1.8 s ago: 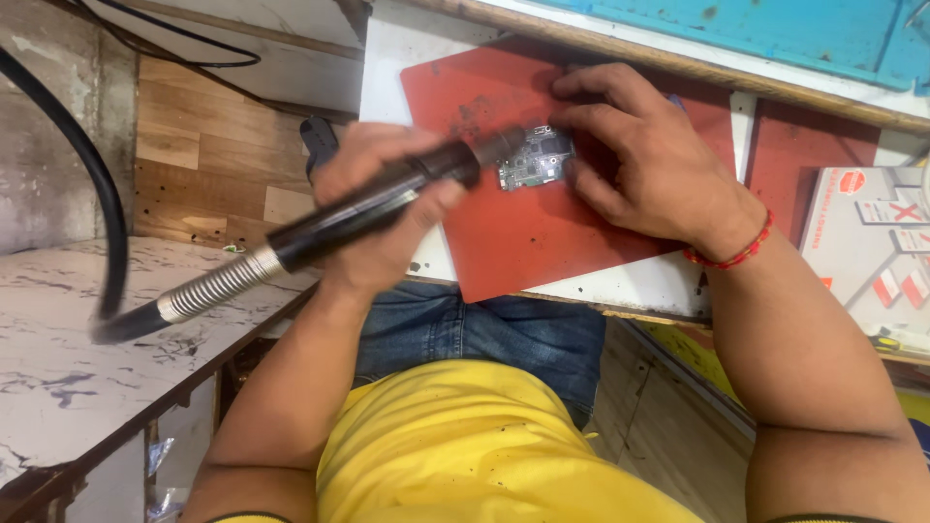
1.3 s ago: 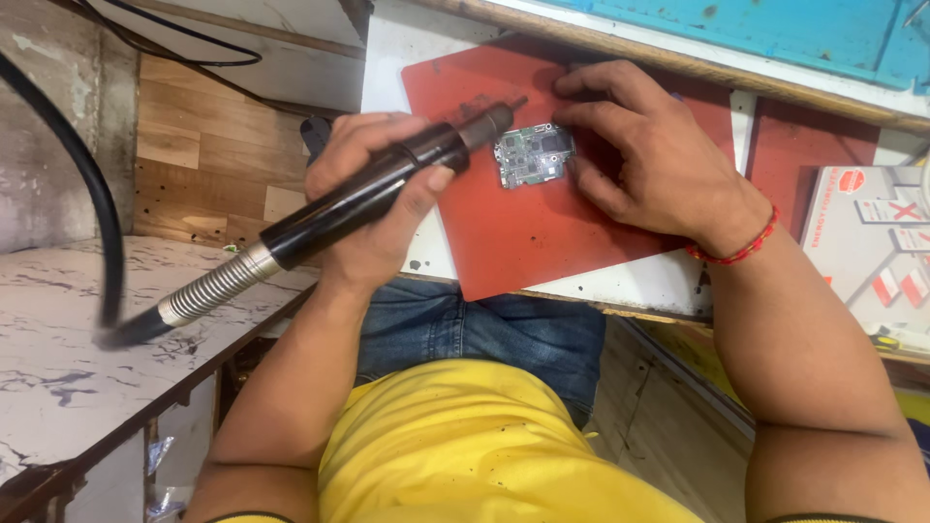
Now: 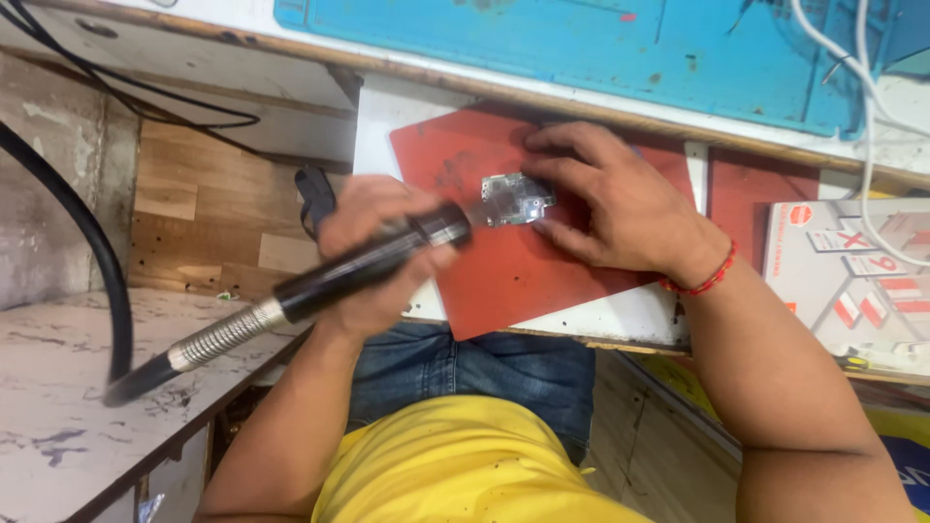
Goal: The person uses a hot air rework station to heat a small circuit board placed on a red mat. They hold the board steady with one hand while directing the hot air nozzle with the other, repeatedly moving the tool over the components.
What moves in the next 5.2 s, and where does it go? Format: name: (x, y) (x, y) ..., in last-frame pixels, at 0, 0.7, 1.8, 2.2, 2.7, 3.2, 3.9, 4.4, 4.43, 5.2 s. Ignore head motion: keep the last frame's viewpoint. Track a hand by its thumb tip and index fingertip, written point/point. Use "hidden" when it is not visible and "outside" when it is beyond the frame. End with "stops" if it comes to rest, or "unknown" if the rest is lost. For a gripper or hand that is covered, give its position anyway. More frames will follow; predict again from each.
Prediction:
black hot air gun with hose: (356, 270) (343, 266) (368, 279) (347, 264) (357, 260) (353, 261) (390, 267) (359, 268) (355, 258) (358, 255)
left hand: (457, 255)/(429, 218) (433, 229)/(412, 196) (468, 267)/(451, 218) (436, 232)/(418, 201) (451, 231)/(426, 192) (451, 237)/(421, 194) (447, 261)/(433, 223) (440, 243)/(415, 211) (446, 249)/(423, 214) (445, 234)/(422, 200)
right hand: (551, 229)/(529, 166) (563, 227)/(540, 167) (562, 215)/(535, 166) (554, 212)/(537, 164) (556, 213)/(535, 168) (558, 211)/(538, 168) (569, 219)/(544, 176) (557, 216)/(538, 176) stops

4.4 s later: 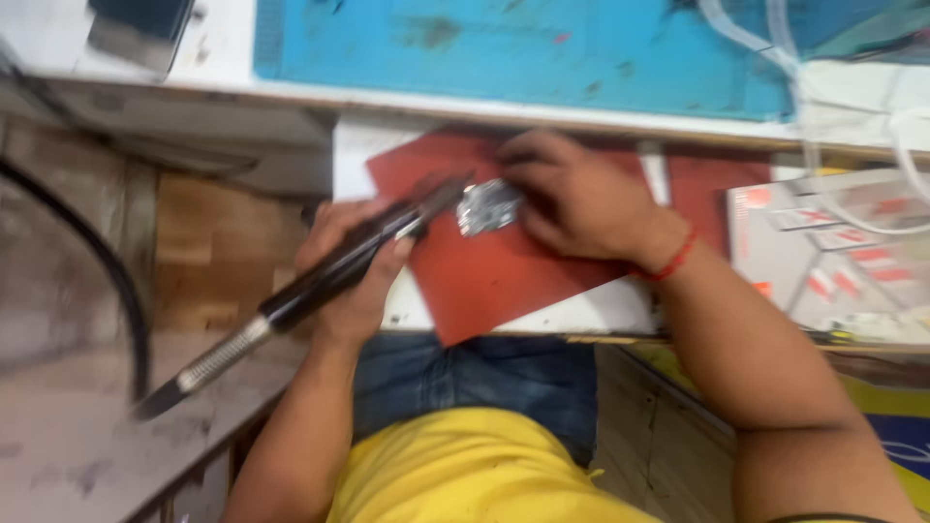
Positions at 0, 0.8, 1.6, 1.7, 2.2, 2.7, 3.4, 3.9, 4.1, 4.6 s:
black hot air gun with hose: (331, 273) (331, 270) (340, 293) (313, 269) (321, 273) (326, 275) (314, 275) (316, 273) (334, 288) (348, 291)
left hand: (417, 256)/(393, 226) (410, 242)/(388, 213) (423, 268)/(400, 232) (392, 230)/(371, 206) (403, 231)/(374, 198) (415, 243)/(384, 205) (392, 231)/(365, 203) (403, 235)/(371, 202) (421, 264)/(393, 226) (435, 276)/(403, 228)
right hand: (526, 214)/(503, 178) (521, 211)/(497, 172) (512, 221)/(488, 168) (512, 219)/(490, 165) (514, 211)/(490, 156) (518, 203)/(494, 167) (515, 212)/(488, 173) stops

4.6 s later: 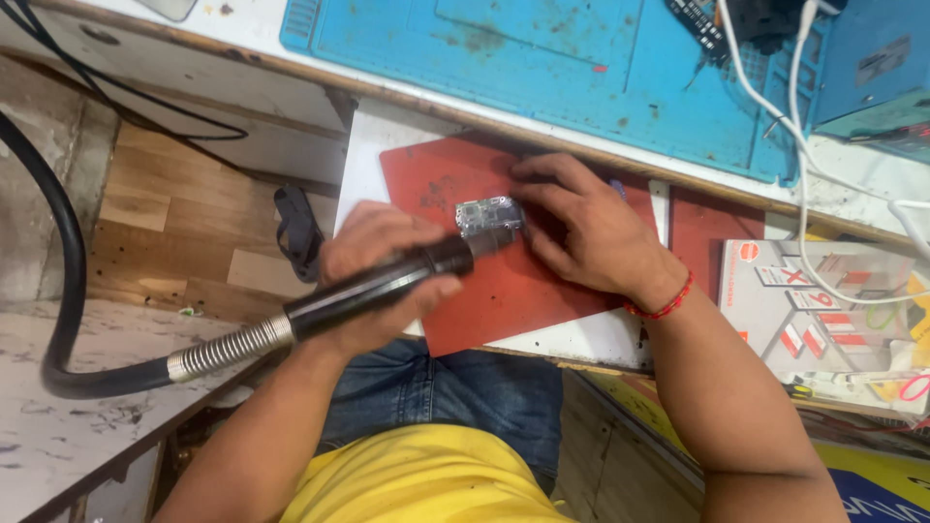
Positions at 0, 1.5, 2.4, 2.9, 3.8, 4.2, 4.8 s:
black hot air gun with hose: (365, 291) (360, 292) (344, 281) (336, 277) (342, 270) (352, 275) (325, 261)
left hand: (455, 287)/(429, 235) (451, 284)/(432, 241) (435, 264)/(411, 231) (425, 254)/(408, 222) (434, 250)/(413, 209) (438, 258)/(416, 213) (404, 231)/(386, 197)
right hand: (531, 231)/(514, 190) (528, 231)/(514, 194) (522, 240)/(515, 188) (523, 243)/(511, 189) (648, 192)/(755, 115) (583, 179)/(659, 96) (581, 191)/(580, 164)

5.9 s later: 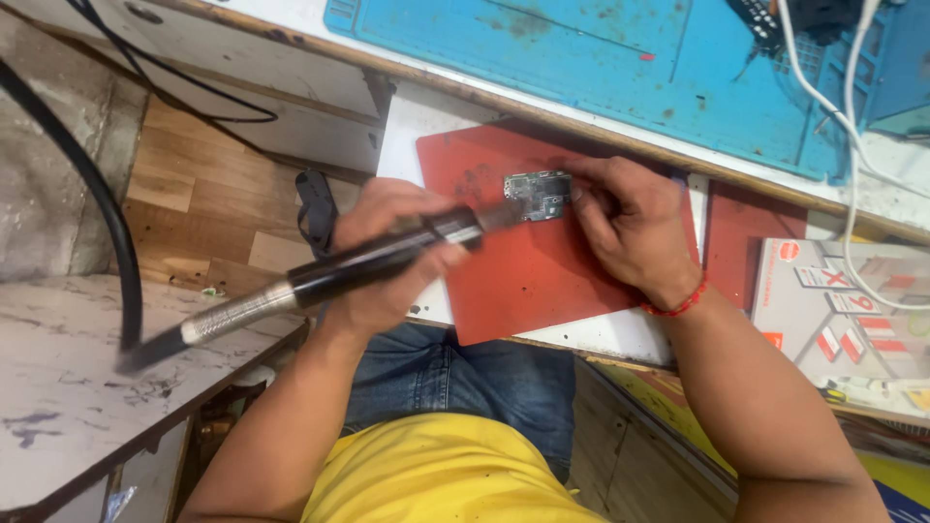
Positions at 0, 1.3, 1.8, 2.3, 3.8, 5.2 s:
black hot air gun with hose: (371, 261) (384, 276) (387, 273) (384, 279) (366, 264) (383, 282)
left hand: (461, 253)/(447, 213) (483, 274)/(462, 222) (479, 270)/(461, 226) (474, 275)/(456, 228) (459, 243)/(432, 207) (479, 280)/(456, 228)
right hand: (580, 188)/(565, 161) (566, 216)/(556, 175) (570, 216)/(559, 176) (570, 221)/(559, 177) (562, 236)/(552, 190) (569, 216)/(557, 184)

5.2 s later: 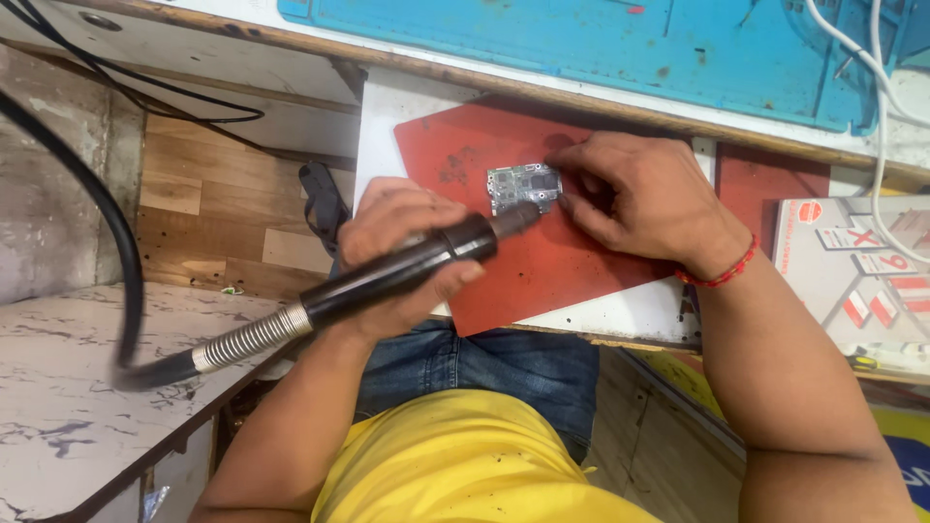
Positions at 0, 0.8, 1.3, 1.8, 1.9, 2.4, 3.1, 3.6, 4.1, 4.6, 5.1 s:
black hot air gun with hose: (384, 278) (375, 281) (379, 290) (382, 287) (366, 250) (384, 275) (345, 275) (351, 275) (341, 245) (362, 245) (361, 252)
left hand: (481, 269)/(454, 218) (483, 269)/(457, 213) (479, 280)/(460, 232) (485, 267)/(462, 218) (460, 214)/(430, 179) (471, 259)/(451, 217) (440, 259)/(429, 221) (443, 265)/(438, 227) (438, 226)/(419, 190) (461, 238)/(435, 197) (465, 239)/(436, 199)
right hand: (574, 195)/(559, 162) (574, 213)/(551, 166) (568, 212)/(555, 173) (573, 207)/(563, 170) (576, 200)/(565, 150) (555, 220)/(583, 134) (578, 197)/(565, 171) (568, 208)/(555, 177) (562, 212)/(557, 159) (573, 200)/(566, 165) (575, 197)/(560, 158)

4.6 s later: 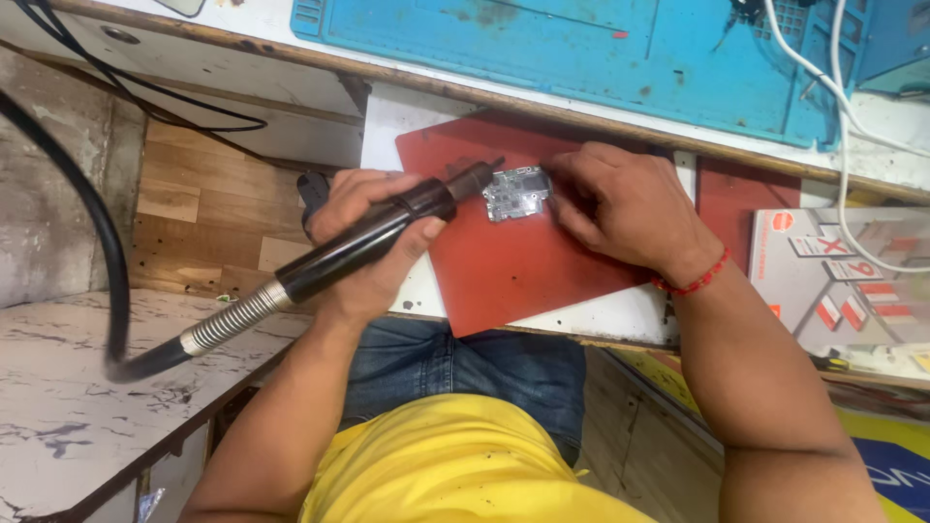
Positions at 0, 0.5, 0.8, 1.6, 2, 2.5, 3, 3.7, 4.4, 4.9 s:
black hot air gun with hose: (353, 245) (353, 252) (366, 272) (385, 276) (374, 268) (380, 281) (378, 275) (378, 274) (382, 265) (354, 263)
left hand: (449, 237)/(424, 198) (453, 238)/(425, 200) (463, 265)/(438, 215) (472, 259)/(443, 205) (467, 264)/(442, 212) (467, 274)/(444, 221) (462, 268)/(444, 218) (465, 262)/(443, 219) (472, 252)/(448, 211) (449, 239)/(422, 198)

